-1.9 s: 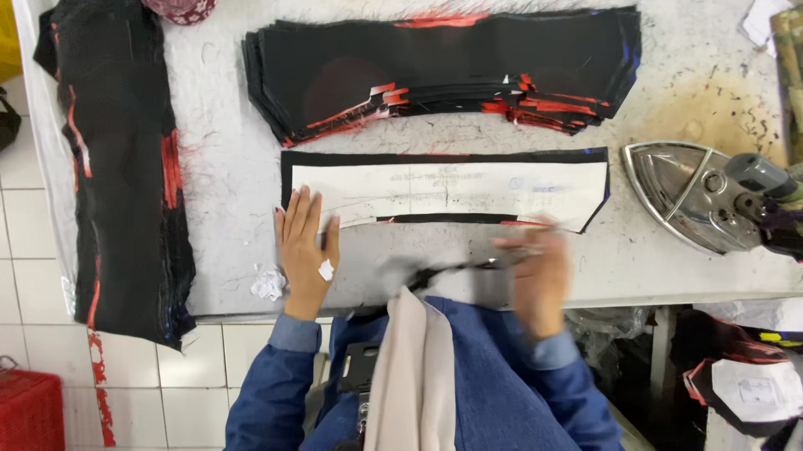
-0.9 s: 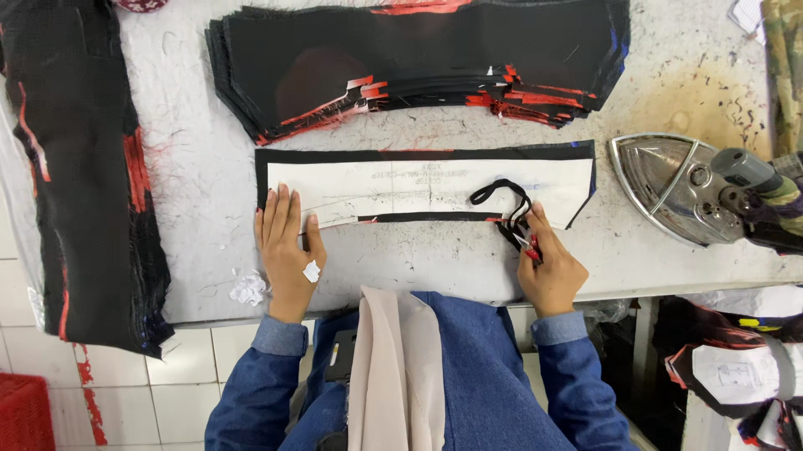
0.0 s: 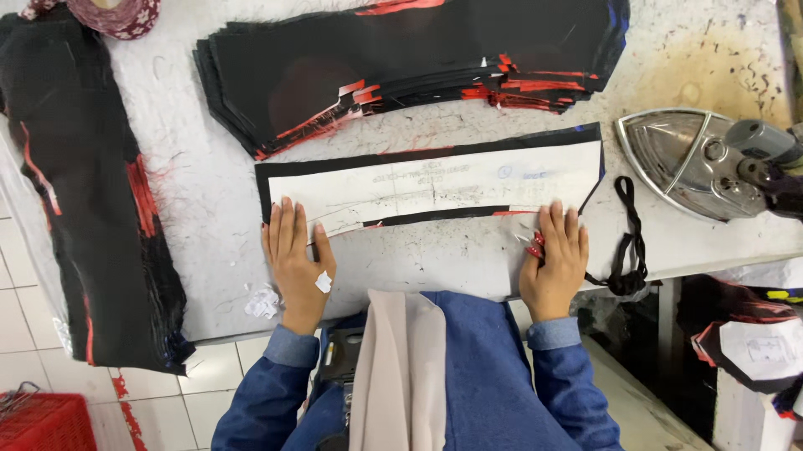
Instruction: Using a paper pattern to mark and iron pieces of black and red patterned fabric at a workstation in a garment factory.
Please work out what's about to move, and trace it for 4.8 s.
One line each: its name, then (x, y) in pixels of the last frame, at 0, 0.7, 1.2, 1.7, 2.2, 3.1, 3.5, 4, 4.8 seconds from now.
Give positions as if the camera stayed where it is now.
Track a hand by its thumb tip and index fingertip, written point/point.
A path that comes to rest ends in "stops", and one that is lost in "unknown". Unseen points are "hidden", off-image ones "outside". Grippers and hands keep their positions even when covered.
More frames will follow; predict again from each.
red thread snips with black cord: (533, 243) (554, 253) (503, 256) (498, 235) (503, 234) (384, 262) (365, 249) stops
left hand: (319, 226)/(302, 207) (314, 231)/(304, 209) (440, 207)/(453, 193) (493, 219)/(514, 206) (492, 219)/(513, 206) (358, 208)/(363, 187) stops
right hand: (536, 238)/(543, 208) (556, 251)/(559, 221) (523, 246)/(489, 261) (514, 230)/(490, 249) (516, 224)/(496, 247) (397, 247)/(380, 276) (373, 242)/(359, 269) (369, 237)/(359, 267) (369, 243)/(362, 273)

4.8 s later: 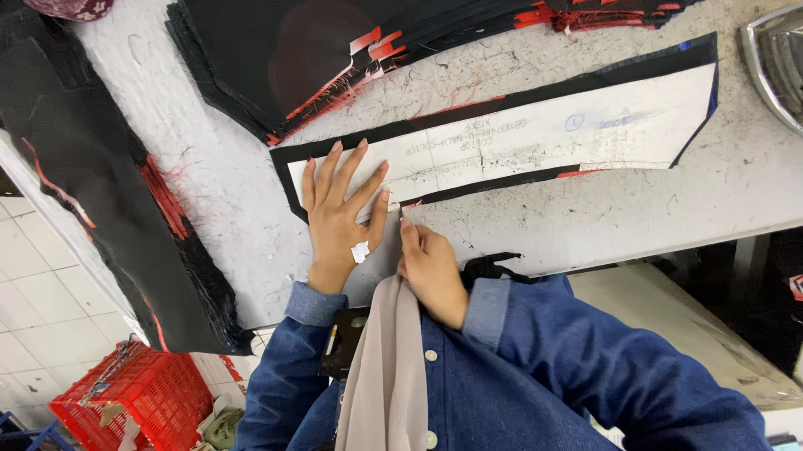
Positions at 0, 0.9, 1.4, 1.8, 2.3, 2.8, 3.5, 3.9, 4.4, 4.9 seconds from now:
red thread snips with black cord: (401, 218) (478, 238) stops
steel steam iron: (778, 69) (778, 69) (778, 69) (778, 69) outside (648, 191) (659, 155) (642, 185) (575, 170) (615, 162)
left hand: (386, 187)/(389, 165) (444, 211)/(459, 194) (545, 189)/(535, 160) (549, 171)/(530, 161) (547, 166)/(531, 159) (538, 165)/(530, 163) (474, 186)/(450, 170) (468, 181)/(451, 168) (440, 202)/(405, 170) (439, 193)/(405, 172)
right hand: (404, 221)/(400, 256) (563, 194)/(561, 181) (564, 176)/(565, 167) outside outside (631, 276)/(642, 226) (624, 180)/(673, 154) (611, 254)/(623, 217) (509, 228)/(553, 190) (575, 232)/(599, 191)

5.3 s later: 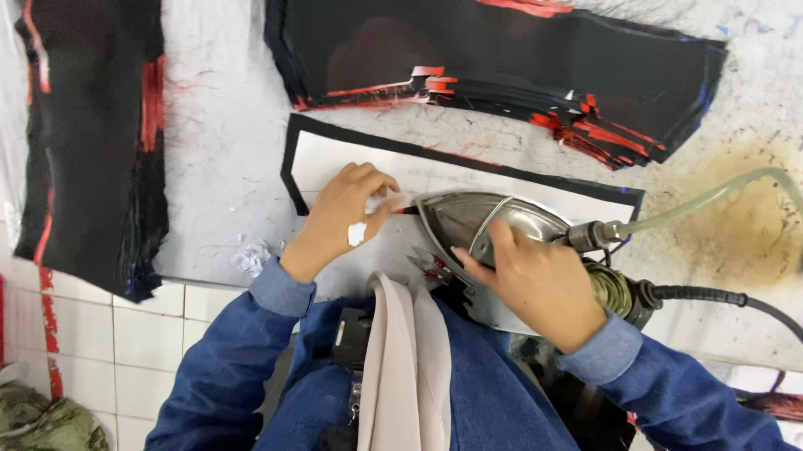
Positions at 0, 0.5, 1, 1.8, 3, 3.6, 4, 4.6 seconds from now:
white paper pattern: (452, 180) (452, 180) (452, 180) (452, 180) (452, 180) (452, 180) (495, 168) (463, 265)
steel steam iron: (508, 241) (550, 229) (477, 238) (551, 227) (715, 237) (733, 253) stops
left hand: (406, 203)/(398, 191) (393, 206)/(379, 178) (359, 201)/(351, 176) (320, 201)/(322, 190) (406, 212)/(378, 181) (311, 185)/(310, 186) (294, 201)/(299, 176) (276, 174)/(263, 160)
right hand: (463, 259)/(501, 238) (523, 239)/(555, 219) (420, 262)/(452, 239) (519, 239)/(547, 222) (777, 181)/(785, 199) (609, 186)/(629, 171) (517, 183)/(538, 170) (563, 258)/(574, 236)

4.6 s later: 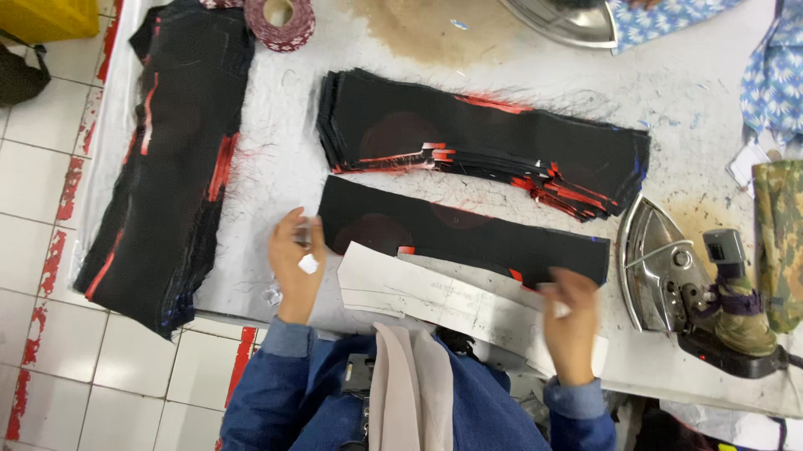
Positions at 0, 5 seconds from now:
black and red fabric piece: (462, 238) (421, 298)
left hand: (317, 221)/(307, 211) (355, 308)/(350, 286)

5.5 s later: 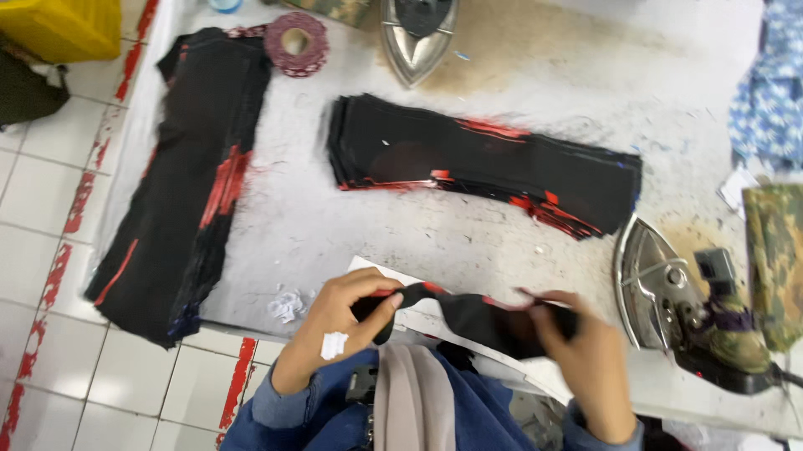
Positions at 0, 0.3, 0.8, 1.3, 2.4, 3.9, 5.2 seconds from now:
black and red fabric piece: (467, 313) (455, 293) (447, 289) (451, 291) (435, 290) (442, 305) (430, 300)
small white sticker label: hidden (447, 308) (458, 312) (465, 330) (463, 318) (467, 331) (458, 328)
left hand: (399, 296)/(403, 300) (436, 301)/(444, 304) (445, 329)/(396, 336) (440, 315)/(432, 307) (452, 333)/(451, 329) (447, 346)/(441, 352) (453, 339)/(452, 335)
right hand: (538, 311)/(540, 297) (460, 308)/(451, 303) (472, 320)/(470, 320) (479, 330)/(473, 334) (486, 314)/(477, 314) (464, 348)/(461, 344) (464, 333)/(458, 332)

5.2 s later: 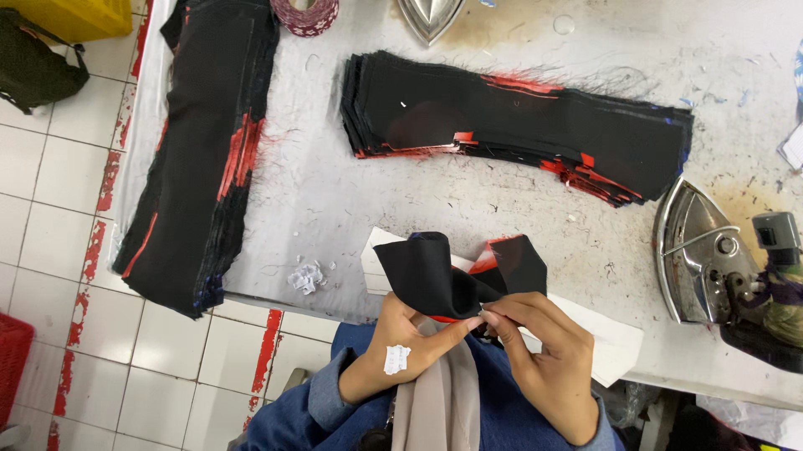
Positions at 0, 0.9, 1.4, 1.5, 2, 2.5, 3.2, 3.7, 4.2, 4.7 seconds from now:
black and red fabric piece: (454, 278) (458, 287) (461, 290) (460, 291) (460, 291) (449, 302) (446, 287) (458, 261) stops
small white sticker label: (484, 308) (482, 302) (486, 322) (486, 323) (483, 326) (487, 311) (517, 287) (462, 309) (439, 317) hidden
left hand: (480, 319)/(478, 315) (478, 317)/(475, 308) (479, 332)/(478, 324) (478, 331)/(482, 327) (474, 334)/(479, 330) (476, 328)/(478, 290) (480, 317)/(477, 275) (457, 304)/(474, 304) (442, 311)/(450, 301) (292, 279)/(290, 282)
right hand: (491, 313)/(485, 312) (489, 321)/(485, 305) (488, 335)/(485, 333) (490, 336)/(486, 345) (506, 333)/(476, 325) (495, 315)/(494, 327) (533, 281)/(532, 292) (464, 306)/(476, 287) (442, 318)/(459, 291) (437, 305)/(439, 308)

